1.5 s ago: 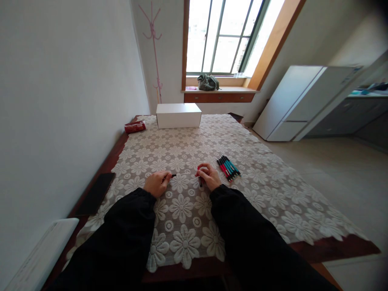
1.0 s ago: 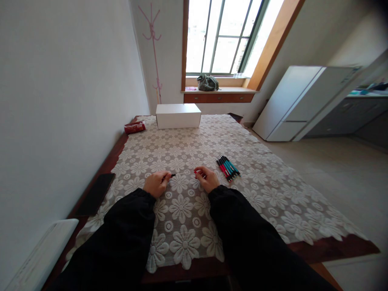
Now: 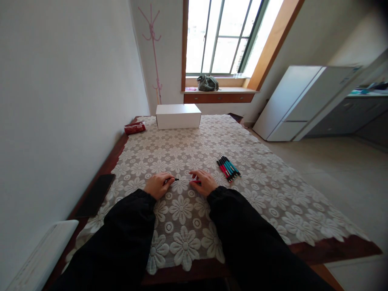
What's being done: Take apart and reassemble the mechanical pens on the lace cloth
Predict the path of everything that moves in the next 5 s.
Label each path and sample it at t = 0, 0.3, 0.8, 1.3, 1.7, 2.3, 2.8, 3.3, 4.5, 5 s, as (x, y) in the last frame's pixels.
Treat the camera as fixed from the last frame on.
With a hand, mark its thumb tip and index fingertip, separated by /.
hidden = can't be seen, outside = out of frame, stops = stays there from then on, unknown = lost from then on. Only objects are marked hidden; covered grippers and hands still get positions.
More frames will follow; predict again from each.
left hand: (174, 180)/(175, 181) (176, 184)/(178, 182) (176, 186)/(177, 181) (173, 181)/(174, 179) (169, 177)/(169, 175) (172, 182)/(174, 180) (173, 186)/(173, 186) (163, 179)/(168, 176) (167, 180)/(168, 178) (167, 183)/(170, 181)
right hand: (192, 183)/(189, 175) (189, 186)/(190, 184) (190, 186)/(190, 185) (192, 183)/(191, 184) (193, 181)/(193, 182) (191, 186)/(191, 186) (191, 186)/(193, 187) (197, 176)/(195, 177) (195, 178)/(193, 179) (191, 185)/(189, 183)

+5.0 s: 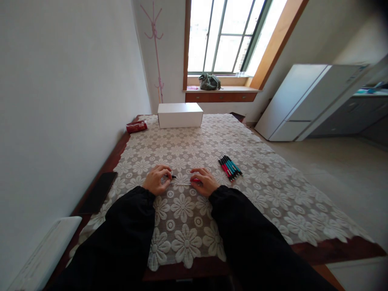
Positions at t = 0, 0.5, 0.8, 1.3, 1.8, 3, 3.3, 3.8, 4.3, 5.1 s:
left hand: (169, 182)/(171, 180) (172, 185)/(173, 185) (172, 185)/(173, 186) (173, 186)/(174, 186) (174, 184)/(174, 185) (177, 186)/(177, 187) (178, 186)/(179, 187) (170, 178)/(173, 173) (171, 179)/(174, 177) (172, 179)/(174, 177)

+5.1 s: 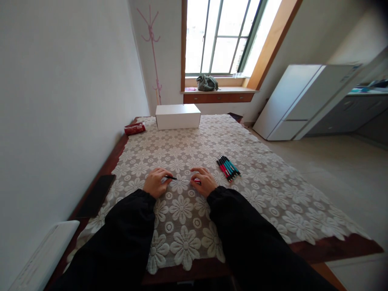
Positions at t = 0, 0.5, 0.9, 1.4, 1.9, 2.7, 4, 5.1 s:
black pen grip section: (172, 178) (172, 178) (173, 179) (179, 183) (180, 185) (180, 185) (175, 180) (181, 184)
left hand: (170, 180)/(173, 178) (170, 181)/(173, 178) (172, 182)/(175, 180) (178, 188)/(180, 185) (181, 190)/(182, 187) (179, 187)/(183, 186) (174, 182)/(176, 180) (180, 187)/(183, 183)

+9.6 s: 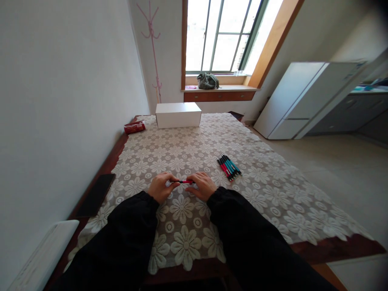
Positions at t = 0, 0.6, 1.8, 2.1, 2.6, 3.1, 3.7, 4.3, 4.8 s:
red and black pen body: (187, 182) (187, 183) (186, 177) (189, 177) (207, 183) (197, 183) stops
black pen grip section: (179, 182) (180, 183) (177, 177) (182, 181) (204, 195) (193, 192) (190, 191) stops
left hand: (179, 185)/(177, 183) (179, 186)/(178, 184) (173, 177)/(173, 180) (179, 185)/(178, 183) (182, 188)/(182, 188) (195, 199)/(193, 206) (192, 197)/(192, 203) (191, 197)/(190, 203) (191, 194)/(191, 200)
right hand: (186, 189)/(187, 184) (188, 186)/(190, 186) (193, 178)/(195, 176) (197, 174)/(197, 172) (210, 164)/(211, 165) (200, 170)/(205, 170) stops

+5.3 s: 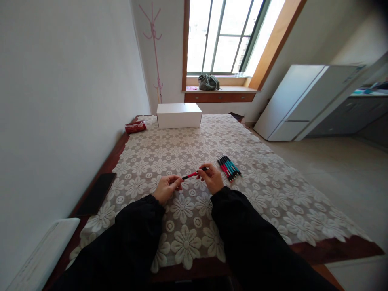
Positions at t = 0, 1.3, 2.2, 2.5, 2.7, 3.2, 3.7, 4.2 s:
red and black pen body: (193, 175) (222, 169) stops
right hand: (198, 171)/(201, 170) (222, 168)/(225, 170) (225, 166)/(231, 159) (223, 166)/(231, 158) (228, 163)/(236, 161) (225, 166)/(237, 161) (235, 158)/(243, 158) (258, 164)/(252, 159)

